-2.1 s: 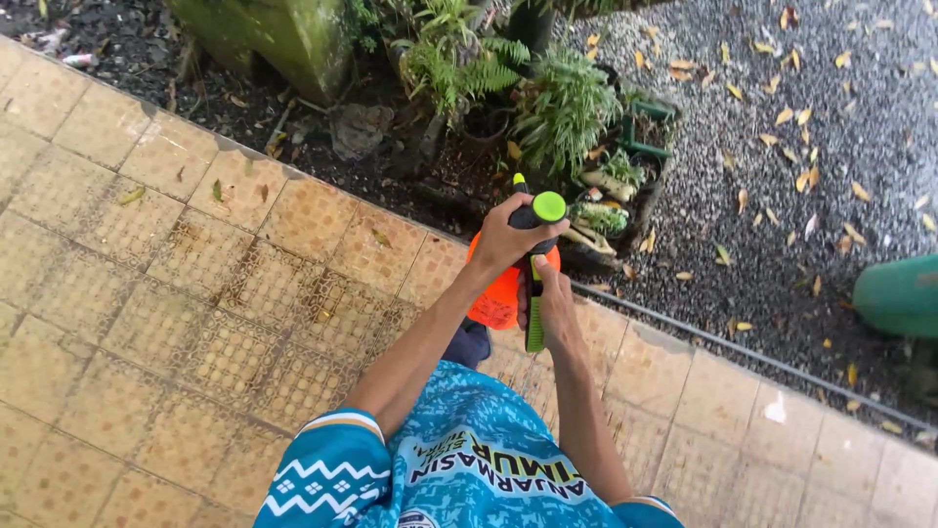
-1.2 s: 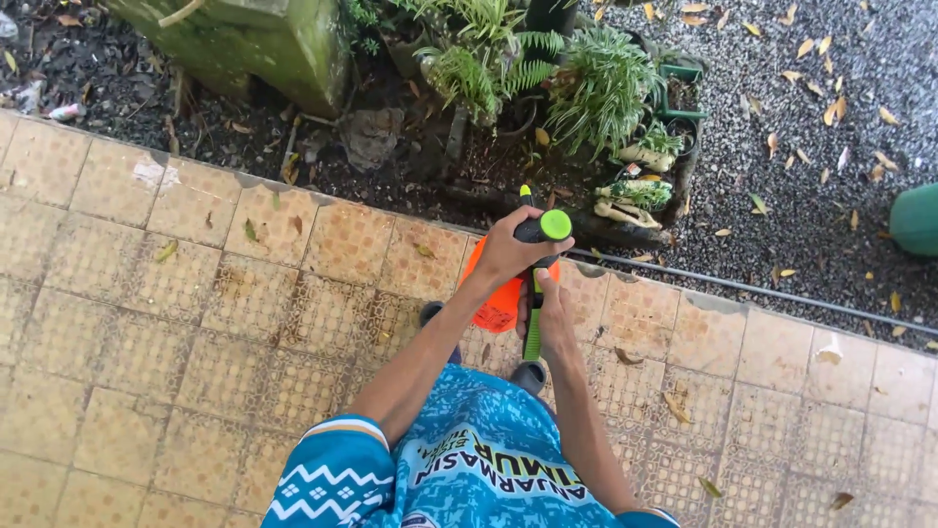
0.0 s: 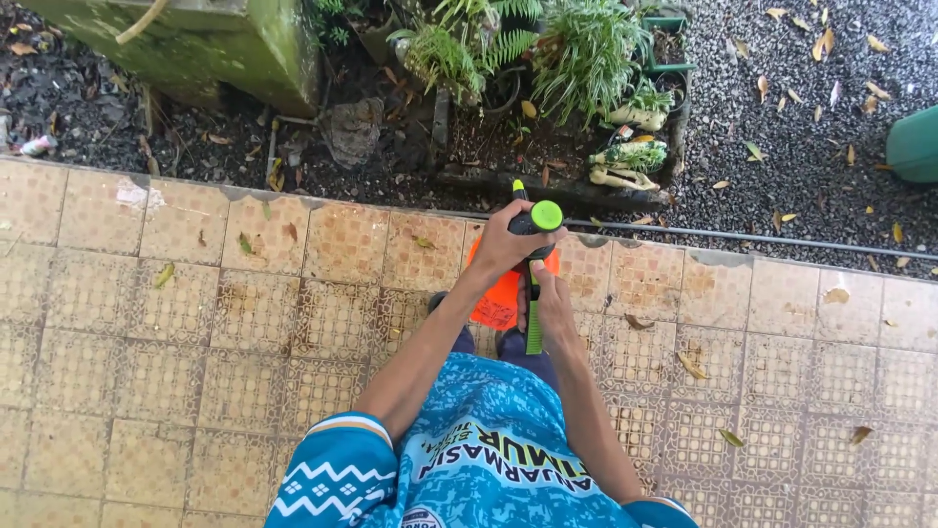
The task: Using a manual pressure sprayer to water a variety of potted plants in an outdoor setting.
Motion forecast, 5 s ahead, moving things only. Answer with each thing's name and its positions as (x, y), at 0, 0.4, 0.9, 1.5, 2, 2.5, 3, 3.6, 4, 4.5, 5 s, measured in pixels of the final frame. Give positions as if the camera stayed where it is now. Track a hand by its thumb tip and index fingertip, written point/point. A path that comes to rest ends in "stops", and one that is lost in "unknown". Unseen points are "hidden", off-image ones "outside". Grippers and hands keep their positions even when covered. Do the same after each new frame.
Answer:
orange pressure sprayer with black and green pump head: (517, 271) (523, 272) (523, 271) (515, 265) (507, 254) (505, 214) (512, 120) (443, 80) (396, 48) outside outside
left hand: (567, 238)/(547, 216) (571, 239)/(552, 219) (570, 239)/(549, 220) (557, 228)/(540, 210) (552, 218)/(534, 200) (552, 172)/(529, 163) (559, 64)/(534, 65) (482, 26)/(469, 40) outside/(433, 8) outside outside
right hand: (535, 261)/(517, 288) (542, 264)/(524, 288) (541, 262)/(521, 288) (532, 262)/(516, 284) (524, 246)/(507, 272) (519, 200)/(503, 231) (524, 112)/(512, 146) (459, 77)/(444, 107) (416, 44)/(397, 72) outside/(402, 3) outside/(441, 9)

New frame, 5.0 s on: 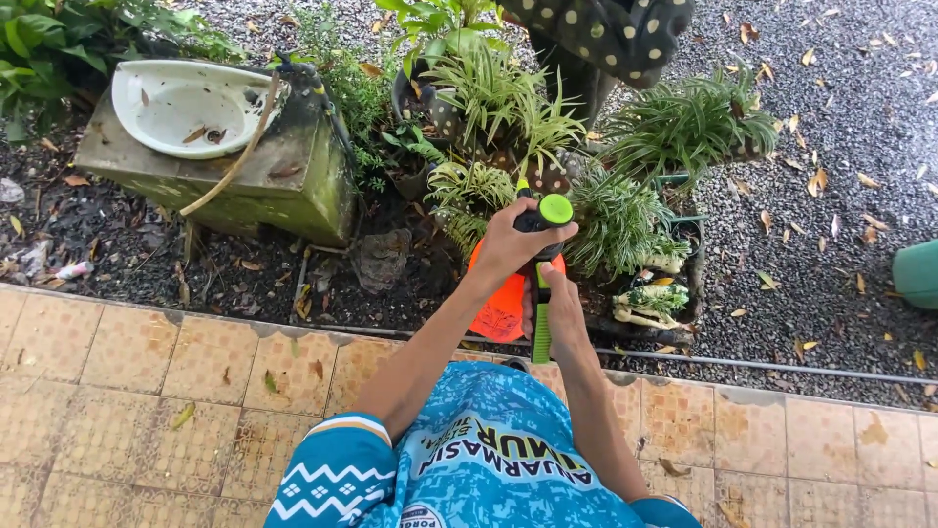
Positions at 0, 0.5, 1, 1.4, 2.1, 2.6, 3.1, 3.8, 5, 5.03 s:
orange pressure sprayer with black and green pump head: (520, 270) (546, 284) (528, 292) (503, 294) (518, 286) (511, 277) (503, 278) (511, 284) stops
left hand: (573, 230)/(551, 217) (603, 248)/(578, 233) (584, 255)/(562, 240) (558, 257)/(532, 241) (570, 248)/(549, 237) (560, 237)/(540, 228) (553, 237)/(533, 227) (560, 243)/(540, 235) (567, 253)/(544, 244) (567, 253)/(544, 244)
right hand: (542, 265)/(524, 291) (568, 279)/(547, 305) (551, 287)/(532, 312) (528, 287)/(508, 315) (541, 281)/(520, 308) (531, 272)/(512, 300) (523, 273)/(505, 299) (532, 277)/(511, 304) stops

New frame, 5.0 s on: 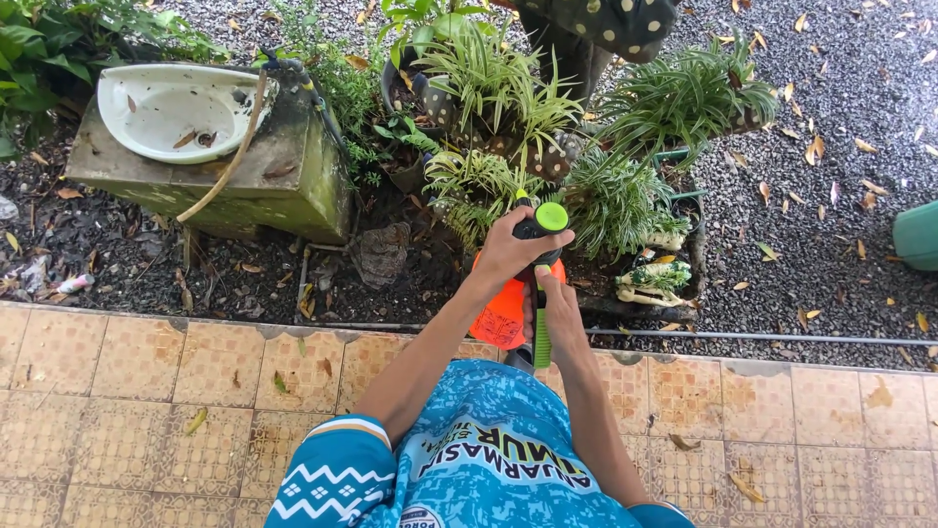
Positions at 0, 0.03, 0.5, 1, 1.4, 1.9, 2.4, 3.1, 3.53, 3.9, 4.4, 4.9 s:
orange pressure sprayer with black and green pump head: (520, 276) (520, 276) (519, 274) (518, 270) (516, 265) (496, 262) (468, 261) (495, 401) outside outside outside outside
left hand: (572, 238)/(548, 229) (572, 238)/(548, 229) (571, 236)/(548, 227) (568, 229)/(546, 222) (566, 226)/(544, 220) (546, 226)/(528, 217) (523, 241)/(505, 219) (549, 387)/(544, 333) (607, 506)/(592, 471) outside outside outside
right hand: (537, 269)/(521, 296) (537, 269)/(521, 296) (536, 269)/(520, 295) (535, 264)/(519, 290) (535, 257)/(518, 286) (518, 259)/(496, 287) (488, 266)/(462, 291) (512, 404)/(486, 425) (563, 525)/outside outside outside outside

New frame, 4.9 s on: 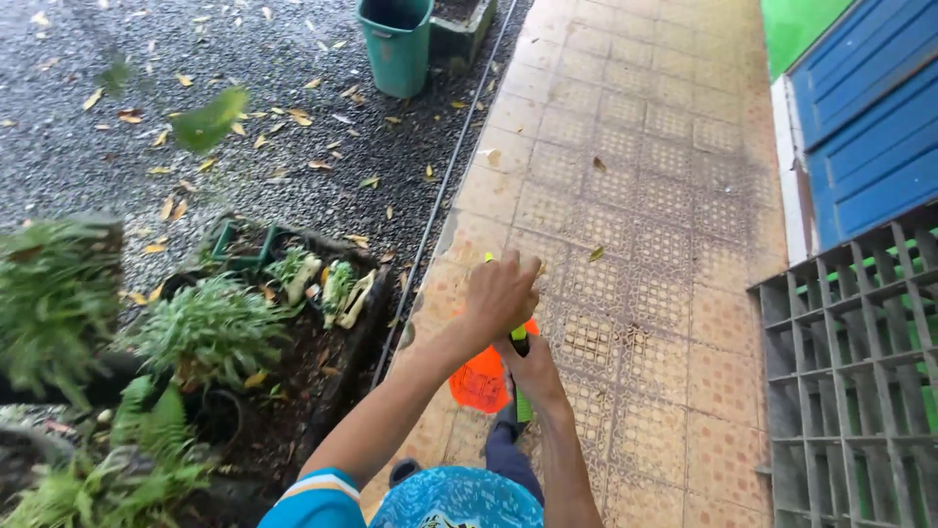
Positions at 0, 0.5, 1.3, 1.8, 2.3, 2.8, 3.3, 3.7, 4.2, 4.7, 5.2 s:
orange pressure sprayer with black and green pump head: (498, 345) (626, 228) (657, 48) (639, 31) outside outside outside outside outside outside outside
left hand: (530, 293)/(527, 276) (649, 203)/(635, 191) outside (651, 18)/(646, 4) outside outside outside outside outside outside outside
right hand: (488, 332)/(505, 374) (611, 228)/(623, 247) (644, 78)/(645, 88) (642, 25)/(644, 30) outside outside outside outside outside outside outside

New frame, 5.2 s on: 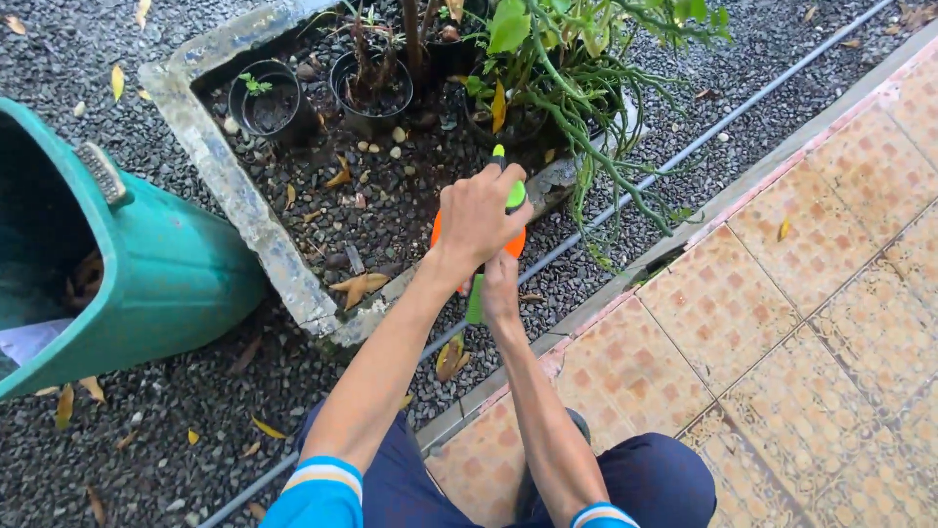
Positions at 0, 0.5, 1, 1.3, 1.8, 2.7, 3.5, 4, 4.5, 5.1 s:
orange pressure sprayer with black and green pump head: (487, 235) (488, 231) (500, 224) (500, 225) (506, 231) (532, 210) (518, 215) (511, 212) (512, 218) (496, 213)
left hand: (526, 198)/(519, 184) (542, 194)/(540, 179) (549, 178)/(543, 167) (554, 179)/(545, 168) (568, 161)/(543, 169) (542, 247)/(530, 178) (525, 255)/(530, 179) (515, 251)/(517, 176) (511, 258)/(516, 183) (508, 251)/(490, 180)
right hand: (483, 242)/(464, 262) (501, 241)/(477, 235) (518, 219)/(482, 249) (525, 218)/(500, 264) (491, 254)/(498, 276) (574, 189)/(542, 228) (562, 203)/(529, 232) (547, 198)/(518, 228) (542, 210)/(512, 239) (511, 199)/(493, 235)

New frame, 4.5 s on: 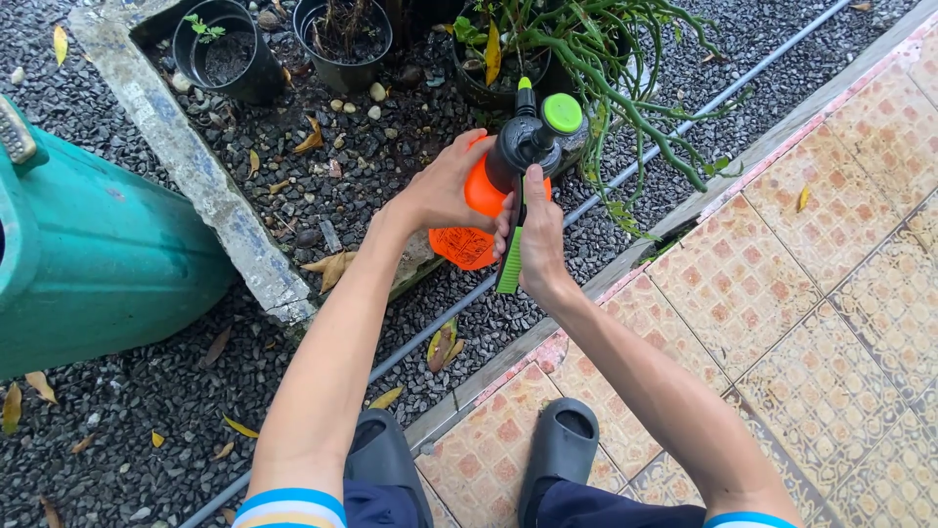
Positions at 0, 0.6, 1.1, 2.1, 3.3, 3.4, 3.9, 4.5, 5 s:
orange pressure sprayer with black and green pump head: (501, 182) (481, 176) (489, 176) (496, 166) (475, 174) stops
left hand: (501, 232)/(506, 142) (496, 224)/(475, 139) (499, 229)/(488, 136) (512, 214)/(492, 125) (500, 222)/(462, 143) stops
right hand: (538, 169)/(502, 207) (499, 154)/(479, 203) (514, 160)/(487, 202) (524, 136)/(500, 186) (486, 157)/(476, 207) stops

